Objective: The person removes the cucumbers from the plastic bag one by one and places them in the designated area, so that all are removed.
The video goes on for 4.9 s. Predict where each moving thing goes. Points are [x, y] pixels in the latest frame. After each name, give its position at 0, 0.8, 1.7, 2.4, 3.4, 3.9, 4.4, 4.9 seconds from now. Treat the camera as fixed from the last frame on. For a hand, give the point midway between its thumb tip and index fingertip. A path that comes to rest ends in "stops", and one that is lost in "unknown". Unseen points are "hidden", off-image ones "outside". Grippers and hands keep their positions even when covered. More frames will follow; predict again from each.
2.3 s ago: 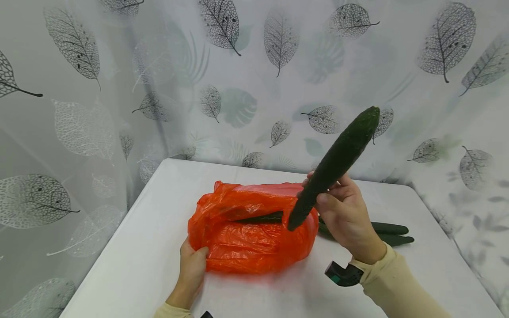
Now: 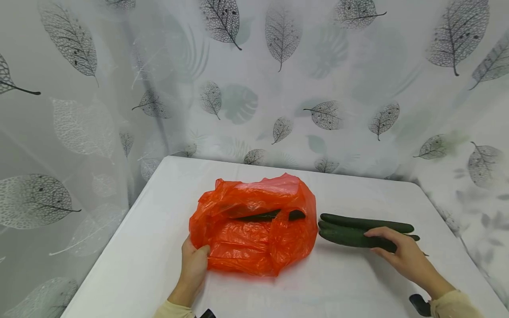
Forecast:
long dark green cucumber: [366, 239] [366, 247] [366, 247] [364, 256] stops
dark green cucumber: [266, 216] [266, 216] [266, 216] [266, 216] [266, 216] [266, 216] [249, 218] [254, 217]
left hand: [210, 235] [210, 234] [210, 231] [210, 230] [209, 231] [206, 229] [207, 226] [208, 224]
right hand: [370, 244] [369, 250] [369, 252] [355, 242] [258, 223] [249, 220] [250, 221] [255, 219]

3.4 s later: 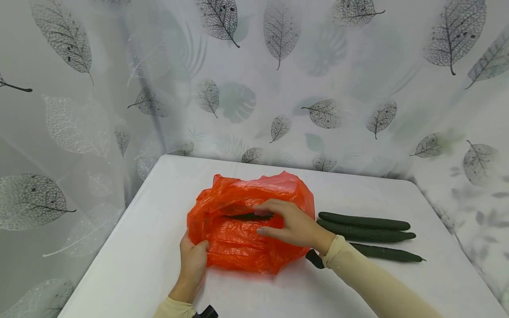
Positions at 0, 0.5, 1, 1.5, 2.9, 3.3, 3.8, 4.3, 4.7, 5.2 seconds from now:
dark green cucumber: [252, 216] [252, 216] [251, 218] [255, 217] [255, 219] [252, 225] [251, 228] [252, 226] [252, 208] [270, 190]
right hand: [257, 222] [248, 220] [249, 220] [253, 218] [261, 217] [262, 221] [263, 226] [262, 224] [263, 215] [271, 195]

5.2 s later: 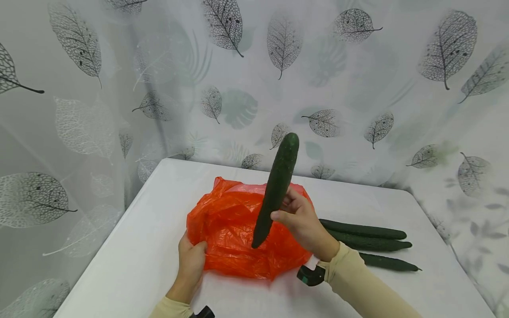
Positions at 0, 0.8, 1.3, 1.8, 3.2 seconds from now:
dark green cucumber: [276, 190] [302, 183] [308, 204] [328, 240] [360, 270]
right hand: [272, 199] [297, 194] [311, 217] [334, 243] [364, 272]

